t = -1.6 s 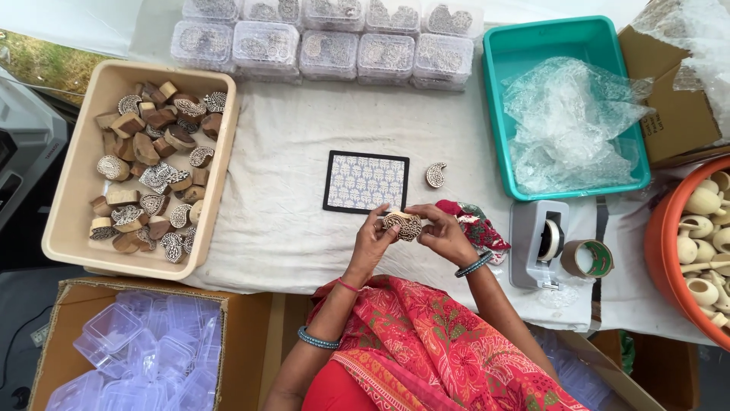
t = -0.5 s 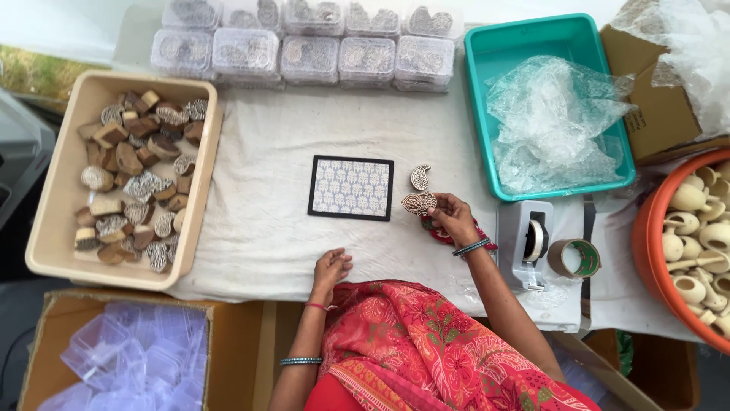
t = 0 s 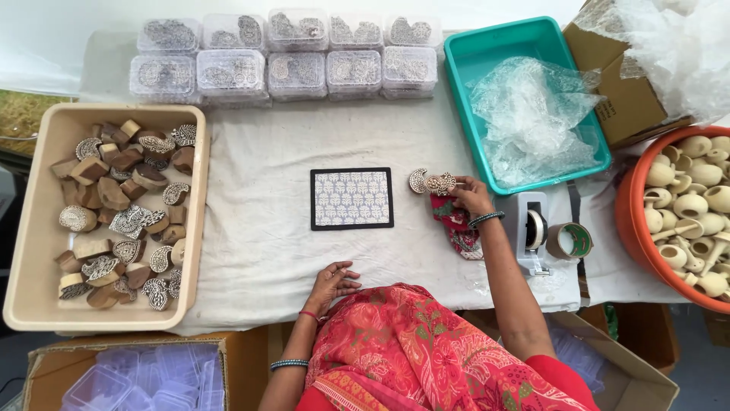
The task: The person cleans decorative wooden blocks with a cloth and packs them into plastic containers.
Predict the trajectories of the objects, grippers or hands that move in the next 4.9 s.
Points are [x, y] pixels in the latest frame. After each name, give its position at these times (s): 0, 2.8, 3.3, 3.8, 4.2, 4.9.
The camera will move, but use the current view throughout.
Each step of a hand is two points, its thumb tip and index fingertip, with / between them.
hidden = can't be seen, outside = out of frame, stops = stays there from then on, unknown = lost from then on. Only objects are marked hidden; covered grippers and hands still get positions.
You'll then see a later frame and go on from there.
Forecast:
carved wooden printing block: [440, 184] hidden [419, 183] stops
clear plastic container with hinged lid: hidden outside [177, 306] [315, 241] [319, 241] [331, 262]
left hand: [345, 268]/[351, 264] outside [142, 353]/[172, 317] [279, 238]/[315, 244] [286, 247]/[289, 215] [315, 239]/[327, 238]

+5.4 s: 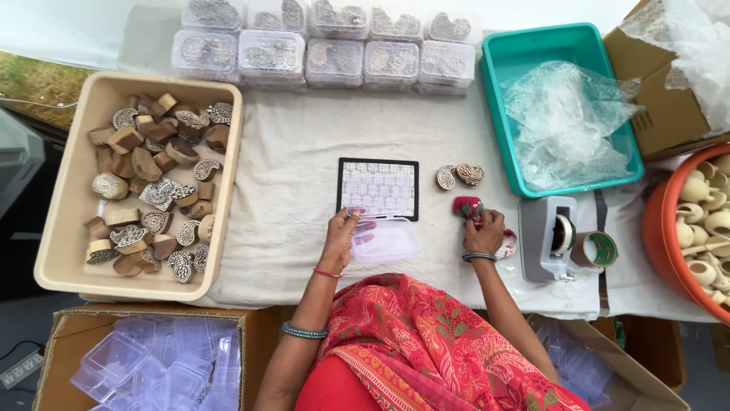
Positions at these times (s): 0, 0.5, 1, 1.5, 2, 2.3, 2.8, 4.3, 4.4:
red floral cloth: [472, 213] [370, 206] [411, 219] [354, 227] [345, 219] [378, 215] [383, 228] [384, 224] [371, 216]
clear plastic container with hinged lid: [383, 228] [376, 241] [384, 229] [388, 249] [363, 242] [369, 235] [357, 219] [383, 223] [382, 225]
left hand: [358, 212]/[364, 212] [363, 221]/[365, 215] [358, 218]/[360, 206] [379, 219]/[376, 205] [357, 215]/[340, 186] [358, 218]/[340, 186] [339, 208]/[336, 194] [370, 222]/[376, 218] [370, 223]/[378, 217]
right hand: [468, 219]/[480, 212] [381, 210]/[379, 193] [426, 212]/[421, 200] [356, 227]/[351, 208] [358, 226]/[351, 212] [381, 215]/[376, 203] [382, 236]/[379, 225] [359, 217]/[359, 201] [371, 213]/[366, 196]

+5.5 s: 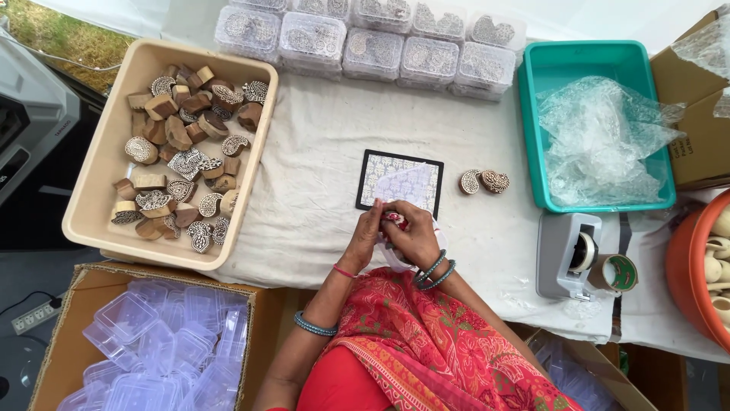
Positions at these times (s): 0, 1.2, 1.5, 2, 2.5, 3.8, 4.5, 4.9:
red floral cloth: [395, 220] [386, 232] [405, 208] [394, 234] [411, 217] [442, 208] [437, 222] [449, 227]
clear plastic container with hinged lid: [401, 215] [391, 198] [392, 201] [391, 192] [397, 202] [396, 198] [412, 209] [393, 190]
left hand: [378, 204]/[399, 210] [371, 195]/[386, 190] [376, 197]/[387, 193] [369, 191]/[383, 184] [381, 186]/[390, 193] [365, 186]/[376, 190] [385, 187]/[383, 164] [361, 183]/[375, 187]
right hand: [388, 221]/[385, 207] [389, 236]/[381, 219] [407, 215]/[409, 198] [395, 221]/[385, 209] [414, 227]/[409, 209] [451, 197]/[444, 183] [446, 208]/[437, 197] [455, 223]/[458, 206]

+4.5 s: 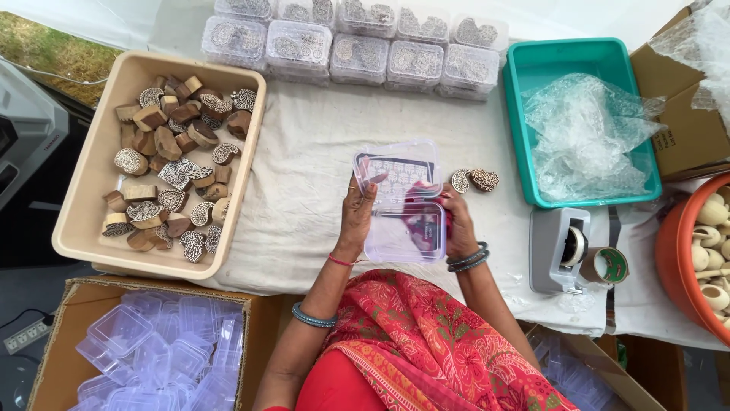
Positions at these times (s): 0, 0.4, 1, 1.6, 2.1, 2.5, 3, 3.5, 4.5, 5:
red floral cloth: [427, 217] [439, 222] [418, 226] [419, 212] [397, 221] [411, 202] [435, 182] [477, 187] [424, 212] [405, 229]
clear plastic container with hinged lid: [401, 205] [383, 187] [373, 191] [373, 188] [387, 186] [396, 182] [388, 185] [399, 207] [390, 226] [393, 215]
left hand: [373, 184]/[371, 161] [350, 182]/[364, 185] [361, 194]/[365, 187] [363, 196]/[368, 186] [369, 197]/[384, 189] [380, 207]/[391, 201] [375, 202]/[387, 194] [379, 205]/[372, 188] [391, 223]/[367, 183] [382, 212]/[367, 180]
right hand: [436, 202]/[426, 192] [445, 217]/[447, 200] [416, 233]/[420, 222] [412, 234]/[407, 221] [392, 246]/[381, 233] [406, 226]/[405, 211] [428, 204]/[424, 191] [490, 183]/[497, 165] [422, 205]/[414, 196] [388, 255]/[373, 246]

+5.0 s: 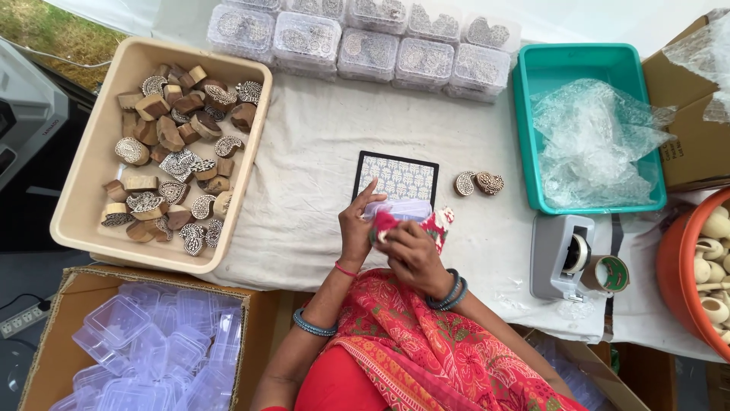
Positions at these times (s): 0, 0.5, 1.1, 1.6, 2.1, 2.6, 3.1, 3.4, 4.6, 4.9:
red floral cloth: [411, 229] [455, 224] [446, 235] [419, 235] [408, 222] [460, 237] [432, 230] [409, 211] [431, 220] [443, 236]
left hand: [388, 211]/[374, 179] [381, 210]/[382, 195] [366, 199]/[368, 189] [366, 195]/[367, 185] [391, 209]/[390, 192] [374, 206]/[375, 193] [397, 226]/[396, 215] [393, 230]/[394, 220] [378, 223]/[387, 206] [383, 211]/[385, 204]
right hand: [393, 255]/[378, 245] [457, 207]/[453, 194] [442, 234]/[440, 218] [419, 261]/[406, 252] [405, 238]/[395, 221] [463, 214]/[462, 200] [426, 207]/[427, 190] [405, 209]/[400, 188] [425, 229]/[419, 216] [445, 224]/[438, 212]

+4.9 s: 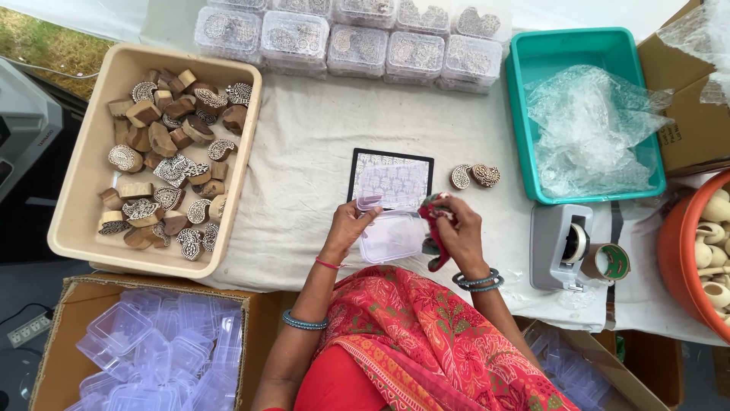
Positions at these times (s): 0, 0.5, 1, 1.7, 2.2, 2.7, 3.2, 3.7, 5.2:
carved wooden printing block: [485, 176] [485, 176] [485, 176] [485, 176] [485, 176] [485, 176] [485, 176] [488, 176] [403, 180]
red floral cloth: [435, 231] [381, 238] [387, 226] [404, 238] [498, 227] stops
clear plastic container with hinged lid: [391, 216] [388, 193] [382, 186] [382, 183] [377, 167] [394, 174] stops
left hand: [378, 208]/[380, 201] [367, 191]/[384, 190] [364, 187]/[382, 187] [366, 172]/[373, 178] [351, 156]/[363, 160] [373, 185]/[360, 171] [376, 203]/[370, 184] stops
right hand: [440, 218]/[432, 207] [383, 230]/[378, 222] [389, 223]/[383, 205] [406, 225]/[399, 217] [459, 208]/[462, 196] [422, 194]/[423, 192] [434, 199]/[437, 195] [488, 193]/[504, 171] [413, 198]/[421, 172]

